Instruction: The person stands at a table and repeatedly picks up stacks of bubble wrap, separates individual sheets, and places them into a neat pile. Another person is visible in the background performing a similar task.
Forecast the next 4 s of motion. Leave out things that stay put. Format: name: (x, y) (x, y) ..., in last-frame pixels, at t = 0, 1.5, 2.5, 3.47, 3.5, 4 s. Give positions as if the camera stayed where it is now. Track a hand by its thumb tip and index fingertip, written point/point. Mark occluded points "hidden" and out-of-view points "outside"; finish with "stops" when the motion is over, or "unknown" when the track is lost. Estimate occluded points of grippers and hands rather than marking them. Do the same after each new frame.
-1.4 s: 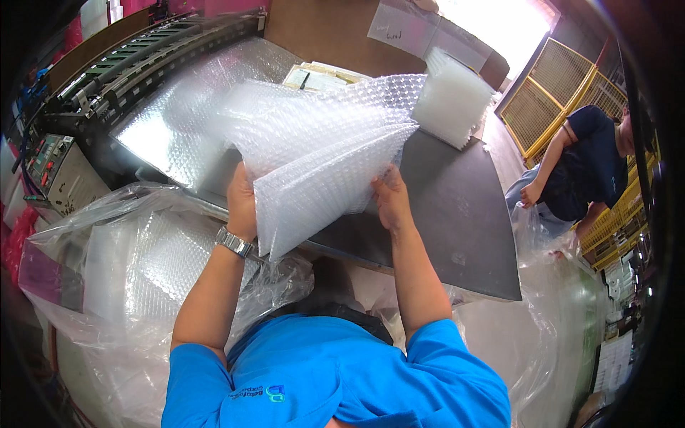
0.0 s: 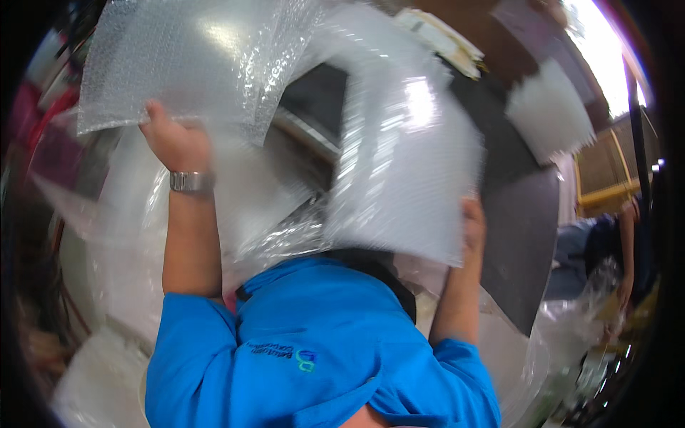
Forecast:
stack of bubble wrap sheets: (405, 171) (488, 277) hidden hidden hidden hidden
single bubble wrap sheet: (193, 59) (229, 178) hidden hidden hidden hidden
large clear plastic bag: (150, 230) (206, 198) (243, 203) (214, 185) stops
stack of bubble wrap sheets: hidden (394, 60) (394, 60) (398, 57) (398, 56) (399, 84)
left hand: (154, 106)/(151, 97) (280, 266)/(288, 249) (331, 419)/(375, 398) (401, 105)/(405, 100) (401, 103)/(403, 99) (369, 125)/(374, 122)
right hand: (463, 200)/(458, 182) (506, 319)/(520, 296) (456, 125)/(461, 117) (418, 115)/(419, 105) (419, 114)/(422, 104) (432, 108)/(440, 95)

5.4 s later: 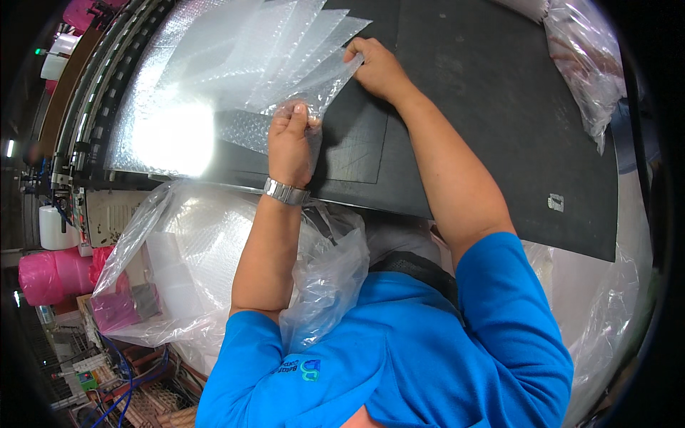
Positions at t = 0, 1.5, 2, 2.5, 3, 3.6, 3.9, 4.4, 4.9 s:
stack of bubble wrap sheets: (289, 70) (279, 63) (280, 56) (286, 56) (318, 49) (305, 53) (349, 86) (342, 20) (333, 101)
left hand: (298, 102)/(305, 105) (188, 270)/(164, 268) (175, 230)/(172, 227) (201, 43)/(180, 37) (331, 101)/(307, 67) (242, 132)/(201, 85) (295, 166)/(239, 94) (255, 163)/(129, 165) (321, 142)/(247, 81)
right hand: (348, 66)/(348, 58) (358, 38)/(377, 27) (378, 33)/(371, 35) (363, 44)/(364, 37) (363, 48)/(373, 32) (424, 93)/(424, 33) (455, 126)/(457, 53) unknown

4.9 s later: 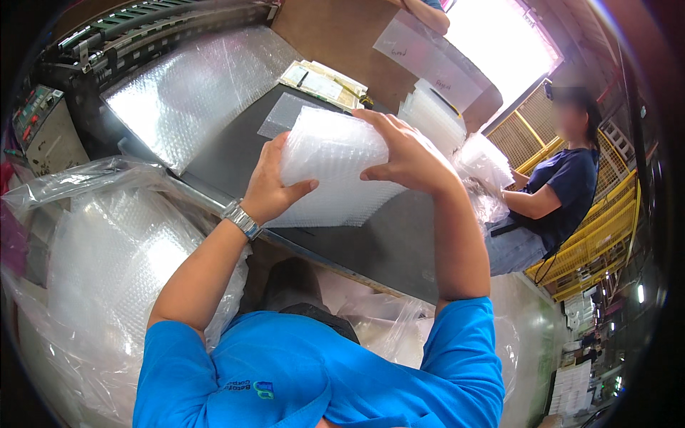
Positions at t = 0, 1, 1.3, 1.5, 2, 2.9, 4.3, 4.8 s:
stack of bubble wrap sheets: (337, 169) (324, 168) (327, 159) (322, 167) (258, 111) (142, 114) (122, 114) (125, 127)
left hand: (315, 188)/(288, 132) (291, 192)/(279, 159) (290, 190)/(271, 155) (292, 196)/(276, 162) (232, 171)/(194, 149) (144, 184)/(101, 179) (100, 186)/(114, 165) (100, 190)/(117, 174)
right hand: (368, 178)/(358, 114) (352, 102)/(348, 110) (364, 87)/(360, 96) (314, 130)/(317, 127) (387, 139)/(386, 148) (332, 195)/(332, 187) stops

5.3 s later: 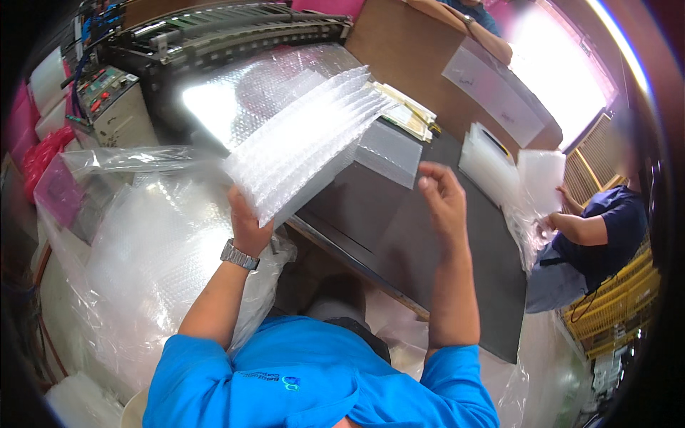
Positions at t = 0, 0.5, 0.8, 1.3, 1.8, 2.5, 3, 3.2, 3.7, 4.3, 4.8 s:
stack of bubble wrap sheets: (303, 144) (313, 153) (316, 149) (319, 157) (314, 156) (326, 153) (352, 133) (319, 151) (318, 157) (380, 213) (378, 213)
single bubble wrap sheet: hidden hidden hidden hidden hidden (368, 47) (121, 180) (151, 224) hidden hidden hidden
left hand: (275, 199)/(254, 181) (284, 199)/(257, 171) (285, 200)/(256, 169) (284, 203)/(257, 170) (284, 201)/(264, 176) (299, 195)/(270, 163) (294, 196)/(274, 167) (293, 196)/(262, 170) (287, 198)/(265, 177) (335, 242)/(328, 225) (335, 252)/(322, 218)
right hand: (420, 184)/(422, 170) (361, 95)/(358, 90) (376, 89)/(371, 83) (360, 115)/(355, 107) (365, 110)/(358, 102) outside (218, 150)/(192, 135) (186, 250)/(151, 243) (324, 233)/(342, 193) (420, 232)/(436, 211) (411, 234)/(426, 215)

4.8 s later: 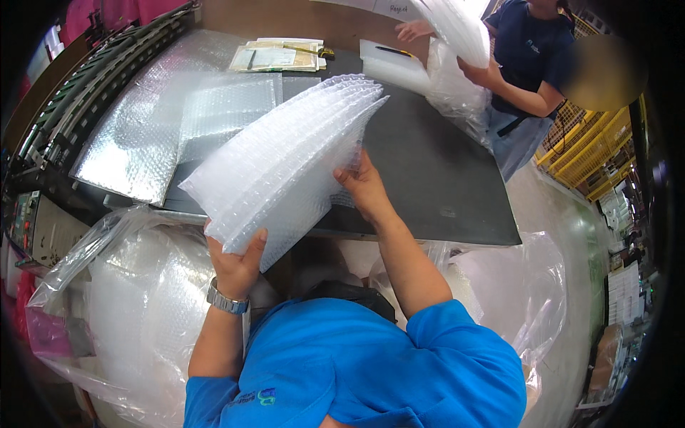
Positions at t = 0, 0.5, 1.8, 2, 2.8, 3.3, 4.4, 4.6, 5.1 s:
stack of bubble wrap sheets: (236, 105) (236, 105) (236, 105) (236, 105) (236, 114) (236, 121) (258, 111) (266, 112) (291, 161)
left hand: (262, 235)/(234, 210) (272, 243)/(251, 210) (236, 196)/(222, 174) (238, 207)/(233, 192) (229, 218)/(226, 207) (228, 217)/(225, 206) (245, 130)/(228, 114) (271, 143)/(256, 122) (220, 140)/(217, 140)
right hand: (335, 171)/(343, 144) (353, 188)/(352, 167) (477, 192)/(482, 181) (363, 114)/(366, 113) (305, 111)/(319, 90) (304, 112)/(306, 98) (293, 100)/(300, 98) (295, 108)/(301, 99) (337, 148)/(339, 134)

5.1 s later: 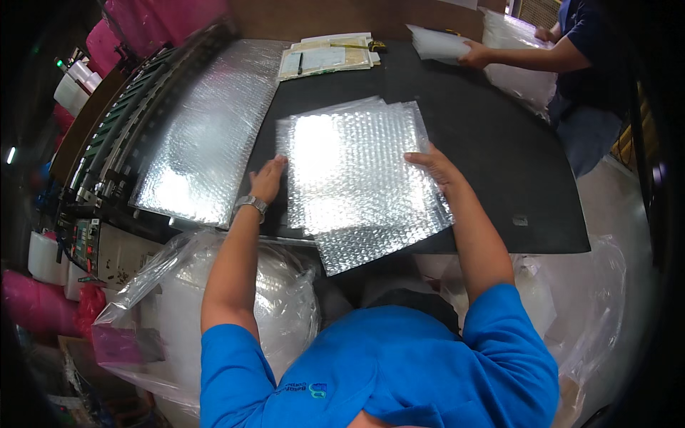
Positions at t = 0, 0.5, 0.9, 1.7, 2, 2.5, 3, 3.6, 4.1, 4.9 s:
stack of bubble wrap sheets: (359, 177) (348, 105) (373, 137) (355, 150) (358, 156) (254, 132) (147, 200) (163, 208) (193, 204) (277, 218)
left hand: (281, 156)/(278, 154) (264, 146)/(251, 117) (308, 173)/(296, 149) (318, 175)/(281, 140) (316, 193)/(284, 157) (251, 194)/(218, 186) (173, 258)/(142, 270) (181, 274)/(150, 284) (204, 270)/(182, 268) (234, 265)/(214, 241)
right hand: (405, 157)/(405, 138) (426, 134)/(425, 86) (425, 156)/(424, 121) (363, 125)/(325, 69) (441, 139)/(423, 95) (377, 144)/(380, 113) (368, 176)/(364, 155) (372, 172)/(367, 154) (365, 169)/(362, 151) (360, 199)/(339, 163)

